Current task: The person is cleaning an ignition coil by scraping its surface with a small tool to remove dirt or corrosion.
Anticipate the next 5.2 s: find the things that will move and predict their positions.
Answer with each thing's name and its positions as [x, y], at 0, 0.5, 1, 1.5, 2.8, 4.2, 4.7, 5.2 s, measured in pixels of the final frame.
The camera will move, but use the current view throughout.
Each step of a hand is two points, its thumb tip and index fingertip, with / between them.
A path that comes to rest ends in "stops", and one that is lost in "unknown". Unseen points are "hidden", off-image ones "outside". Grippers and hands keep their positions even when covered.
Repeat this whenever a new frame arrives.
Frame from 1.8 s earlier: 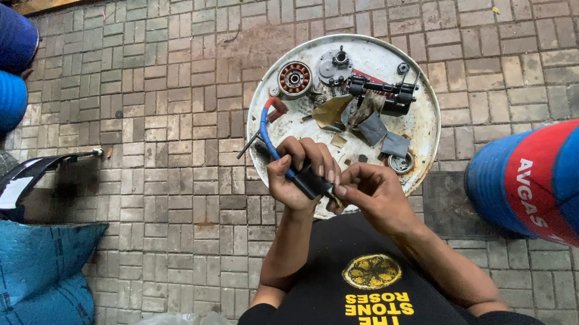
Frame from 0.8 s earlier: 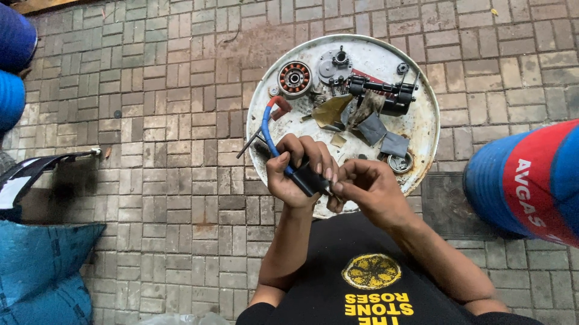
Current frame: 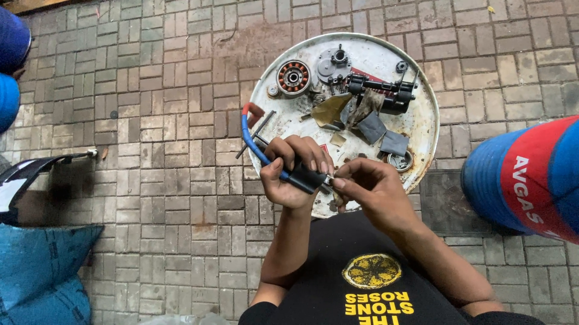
black ignition coil with blue lead and red cap: [303, 177] [306, 166] [304, 172] [305, 174] [304, 175] [304, 175] [293, 173] [292, 181]
small folded piece of sandpaper: [335, 188] [335, 185] [332, 185] [333, 185] [328, 188] [330, 185] [320, 186] [322, 186]
left hand: [277, 157]/[289, 168] [279, 150]/[296, 143] [285, 154]/[291, 160] [288, 155]/[294, 160] [285, 157]/[297, 160] [279, 158]/[293, 160] [265, 159]/[280, 159] [260, 168]/[281, 166]
right hand: [336, 182]/[336, 178] [337, 175]/[335, 173] [332, 181]/[335, 179] [334, 182]/[337, 180] [330, 177]/[328, 182] [332, 178]/[333, 174] [323, 184]/[321, 179] [328, 188]/[327, 180]

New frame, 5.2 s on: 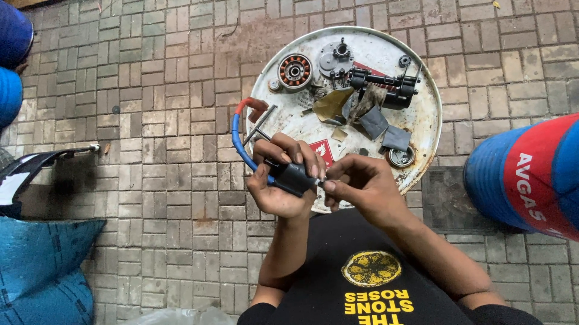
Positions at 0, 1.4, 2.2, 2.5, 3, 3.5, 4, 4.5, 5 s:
black ignition coil with blue lead and red cap: [293, 179] [298, 169] [306, 179] [305, 182] [306, 186] [309, 186] stops
small folded piece of sandpaper: [323, 184] [323, 182] [333, 183] [337, 187] [340, 193] [330, 192] [331, 186] [335, 191] [331, 196]
left hand: [261, 165]/[281, 164] [258, 150]/[283, 145] [274, 163]/[293, 166] [270, 166]/[290, 169] [269, 171]/[292, 175] [273, 174]/[295, 176] [267, 177]/[290, 176] [275, 177]/[298, 179] [274, 166]/[301, 172]
right hand: [329, 186]/[328, 178] [329, 184]/[331, 183] [335, 187]/[331, 178] [350, 190]/[352, 192] [344, 197]/[346, 194] [335, 192]/[332, 189] [331, 187]/[329, 184] [334, 182]/[333, 188] [334, 195]/[334, 196]

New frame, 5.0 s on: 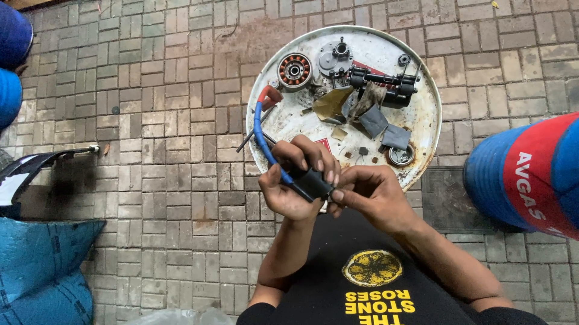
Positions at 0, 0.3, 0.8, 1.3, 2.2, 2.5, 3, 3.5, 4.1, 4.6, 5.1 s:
black ignition coil with blue lead and red cap: [310, 184] [309, 184] [299, 182] [306, 186] [303, 184] [305, 179] [319, 155] [311, 148] [347, 165] [350, 158] [354, 149]
small folded piece of sandpaper: [331, 195] [330, 193] [333, 191] [330, 188] [331, 187] [328, 190] [333, 180] [339, 169] [355, 163] [369, 158] [370, 151]
left hand: [274, 165]/[301, 171] [274, 165]/[300, 170] [262, 166]/[286, 170] [268, 173]/[293, 175] [266, 169]/[290, 171] [266, 165]/[291, 166] [287, 145]/[301, 103] [294, 124]/[296, 110] [327, 159]/[320, 152] [328, 150]/[321, 147] [330, 139]/[325, 136]
right hand: [334, 193]/[334, 195] [333, 192]/[333, 193] [340, 190]/[337, 189] [334, 190]/[341, 190] [335, 184]/[345, 188] [330, 191]/[340, 193] [335, 170]/[343, 171] [343, 171]/[351, 169] [364, 152]/[363, 173] [378, 153]/[376, 173] [375, 148]/[372, 170]

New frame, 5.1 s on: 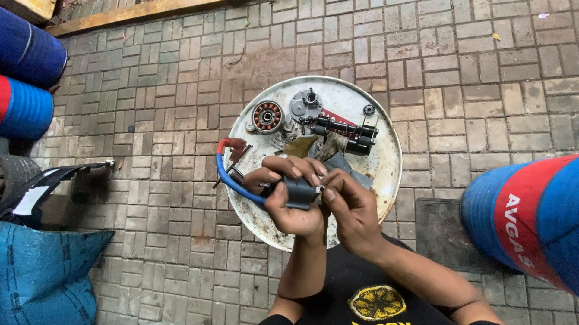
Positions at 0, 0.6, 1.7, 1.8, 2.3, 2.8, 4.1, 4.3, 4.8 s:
small folded piece of sandpaper: [323, 190] hidden [333, 172] [340, 174] [326, 197] [328, 197] [331, 198] [328, 197] [334, 200]
right hand: [325, 189]/[325, 208] [328, 178]/[325, 195] [337, 169]/[340, 182] [341, 181]/[346, 191] [326, 195]/[334, 197] [326, 206]/[332, 204] [331, 201]/[334, 197] [333, 196]/[328, 195] [337, 205]/[331, 203]

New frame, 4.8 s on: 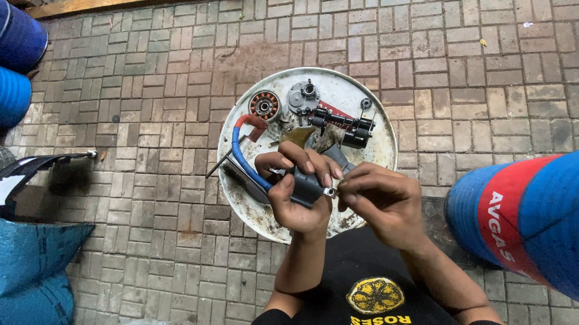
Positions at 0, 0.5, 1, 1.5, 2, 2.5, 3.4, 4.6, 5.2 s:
small folded piece of sandpaper: [342, 191] [337, 192] [337, 195] [339, 195] [348, 170] [339, 195] [332, 191] stops
right hand: [345, 197]/[339, 194] [338, 192]/[341, 194] [335, 193]/[338, 194] [341, 192]/[343, 193] [351, 173]/[352, 175] [337, 192]/[346, 197] [334, 186]/[344, 190] [335, 191]/[344, 195] [335, 190]/[339, 194]

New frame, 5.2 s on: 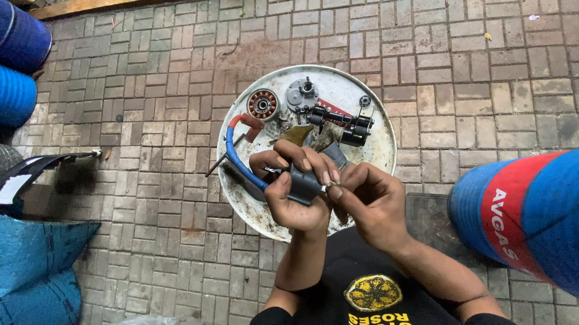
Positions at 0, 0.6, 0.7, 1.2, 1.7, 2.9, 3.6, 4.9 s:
black ignition coil with blue lead and red cap: [303, 185] [302, 185] [303, 186] [307, 187] [307, 186] [312, 186] [311, 185] [309, 204]
small folded piece of sandpaper: [329, 189] [331, 187] [333, 186] [336, 191] [337, 190] [342, 183] [338, 195] [335, 183]
left hand: [281, 174]/[277, 166] [279, 173]/[277, 166] [280, 174]/[276, 166] [286, 175]/[282, 167] [287, 174]/[283, 166] [295, 176]/[290, 169] [291, 173]/[288, 166] [293, 206]/[286, 202]
right hand: [335, 189]/[339, 193] [335, 189]/[342, 193] [339, 181]/[344, 185] [339, 190]/[350, 193] [342, 187]/[348, 188] [342, 180]/[349, 184] [340, 197]/[347, 200] [339, 186]/[346, 193]

